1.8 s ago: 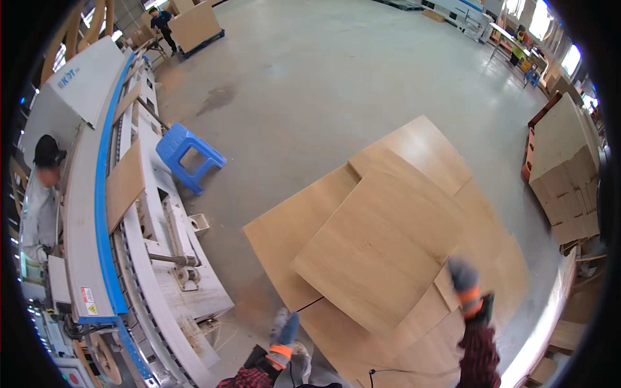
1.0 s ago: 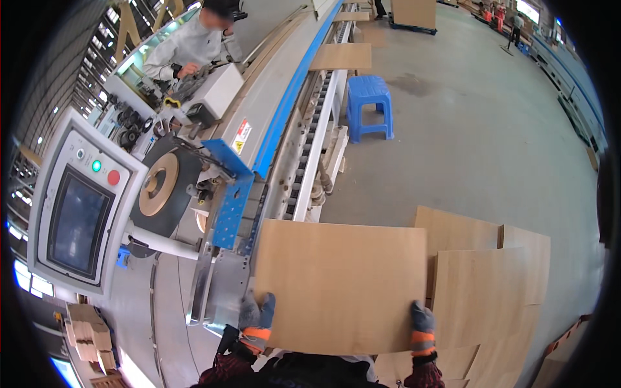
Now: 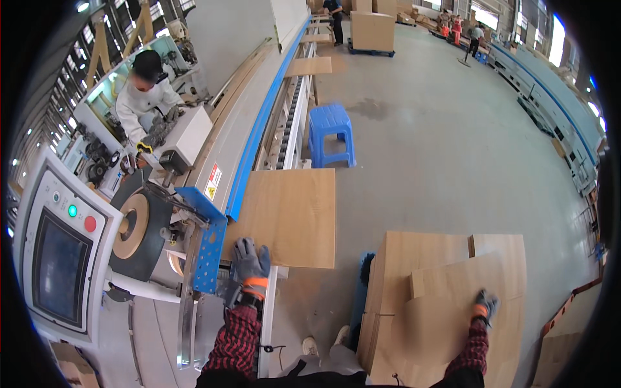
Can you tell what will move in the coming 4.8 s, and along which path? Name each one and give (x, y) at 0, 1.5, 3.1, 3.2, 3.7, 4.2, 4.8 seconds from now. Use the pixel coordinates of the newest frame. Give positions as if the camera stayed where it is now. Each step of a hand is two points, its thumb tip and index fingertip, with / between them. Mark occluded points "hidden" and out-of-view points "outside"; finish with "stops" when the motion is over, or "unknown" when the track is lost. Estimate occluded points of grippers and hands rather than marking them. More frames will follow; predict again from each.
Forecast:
light wood panel: (281, 217) (311, 56) stops
light wood panel: (458, 303) (247, 310) (331, 74) stops
light wood panel: hidden (454, 307) (417, 315) (412, 314) (282, 323) (251, 295) (295, 236)
left hand: (283, 251)/(268, 239) (263, 349)/(246, 339) (364, 312)/(361, 314) (357, 310)/(354, 312) (238, 336)/(211, 327) (262, 339)/(243, 324) (264, 273)/(251, 260)
right hand: (493, 296)/(502, 296) (332, 321)/(332, 328) (460, 327)/(463, 336) (454, 331)/(456, 341) (360, 324)/(357, 332) (329, 313)/(334, 319) (398, 284)/(405, 281)

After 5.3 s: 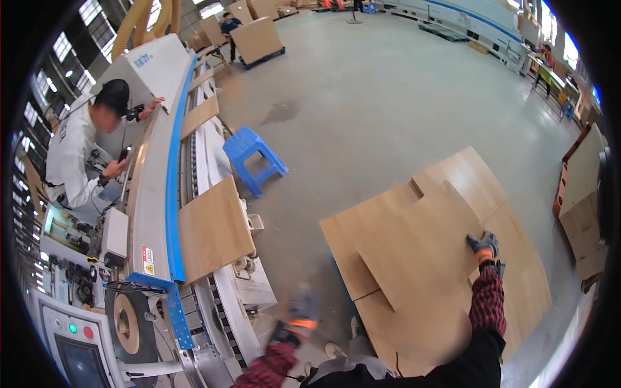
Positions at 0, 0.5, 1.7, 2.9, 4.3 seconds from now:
light wood panel: (419, 247) (362, 291) (234, 310) (181, 110) (181, 110)
light wood panel: hidden (423, 259) (423, 259) (373, 286) (202, 308)
left hand: (313, 298)/(307, 290) (303, 322)/(301, 326) (241, 351)/(224, 342) (321, 302)/(318, 308) (234, 340)/(218, 331)
right hand: (471, 237)/(487, 233) (424, 297)/(432, 302) (289, 319)/(290, 328) (440, 290)/(446, 296) (287, 305)/(293, 309)

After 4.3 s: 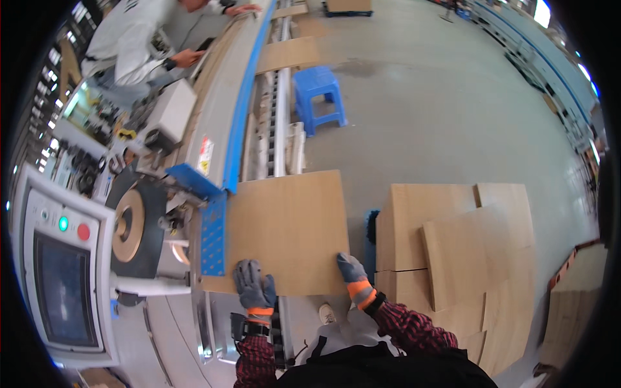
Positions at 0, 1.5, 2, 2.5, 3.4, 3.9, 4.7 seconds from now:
light wood panel: (279, 233) (308, 9) stops
light wood panel: (471, 256) (324, 281) (275, 264) (278, 231) (299, 7) stops
light wood panel: hidden (466, 254) (466, 254) (466, 254) (457, 249) (392, 270) (275, 256)
left hand: (269, 277)/(253, 262) (261, 314)/(254, 321) (268, 310)/(248, 297) (263, 275)/(245, 264) (395, 283)/(383, 282) (333, 276)/(321, 278) (269, 307)/(249, 296)
right hand: (339, 255)/(340, 261) (399, 300)/(397, 312) (336, 293)/(338, 292) (334, 259)/(333, 264) (492, 249)/(505, 255) (430, 288)/(427, 302) (334, 267)/(336, 274)

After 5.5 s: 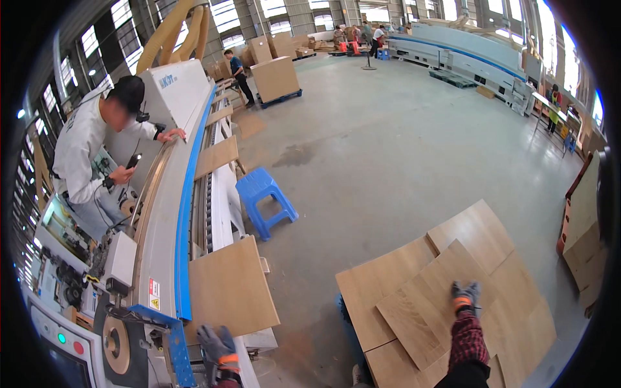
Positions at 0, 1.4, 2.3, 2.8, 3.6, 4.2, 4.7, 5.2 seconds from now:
light wood panel: (231, 288) (220, 148) (220, 148) (220, 148) (220, 148) (220, 148) hidden hidden
light wood panel: (434, 303) (266, 374) (241, 324) (217, 215) stops
light wood panel: hidden (442, 307) (442, 307) (433, 304) (354, 361) outside (275, 387) (279, 376)
left hand: (225, 329)/(209, 326) outside (235, 363)/(222, 355) (315, 354)/(302, 342) (296, 378)/(298, 382) outside outside outside
right hand: (458, 284)/(476, 282) (342, 386)/(338, 386) (308, 334)/(313, 337) (478, 279)/(492, 277) (418, 354)/(419, 363) outside (375, 367)/(374, 374) (381, 351)/(378, 356)

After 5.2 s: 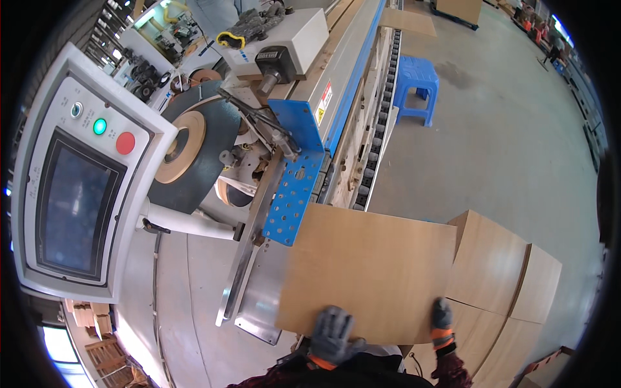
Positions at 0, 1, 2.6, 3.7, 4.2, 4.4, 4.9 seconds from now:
light wood panel: (369, 274) (406, 172) (418, 7) stops
light wood panel: (490, 262) (490, 262) (424, 270) (365, 187) (444, 24) stops
light wood panel: hidden hidden (468, 266) (468, 266) (459, 261) (443, 258) (371, 277)
left hand: (364, 341)/(351, 320) (349, 207)/(336, 183) (341, 294)/(325, 294) (359, 216)/(347, 197) (426, 266)/(417, 268) (414, 262)/(403, 264) (320, 316)/(296, 302)
right hand: (440, 302)/(436, 304) (464, 208)/(473, 210) (455, 279)/(447, 290) (464, 253)/(466, 250) (489, 280)/(495, 291) (482, 279)/(478, 291) (425, 295)/(419, 306)

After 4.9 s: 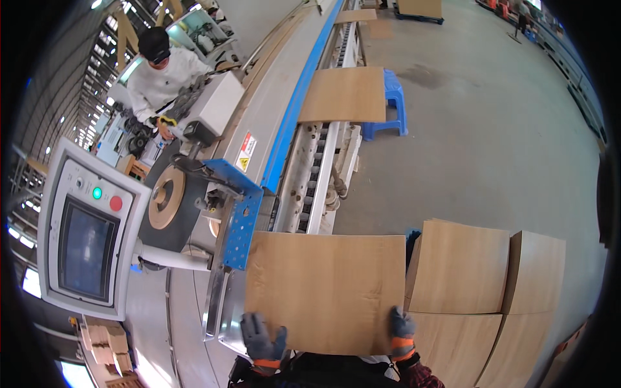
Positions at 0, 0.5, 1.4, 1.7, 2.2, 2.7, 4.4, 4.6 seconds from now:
light wood panel: (325, 293) (295, 270) (368, 180) (355, 97) stops
light wood panel: (460, 268) (460, 268) (456, 272) (456, 266) (395, 270) (308, 285) (382, 123) (382, 123)
light wood panel: hidden hidden hidden hidden (465, 268) (465, 268) (429, 267) (416, 268)
left hand: (281, 330)/(259, 317) (285, 311)/(269, 296) (324, 227)/(308, 213) (393, 282)/(386, 281) (335, 296)/(334, 299) (287, 330)/(268, 313) (395, 271)/(384, 276) (377, 273)/(371, 277)
right hand: (395, 307)/(390, 318) (361, 296)/(356, 303) (495, 285)/(506, 288) (487, 277)/(500, 286) (444, 287)/(441, 292) (362, 319)/(359, 320) (477, 274)/(482, 286) (469, 274)/(463, 288)

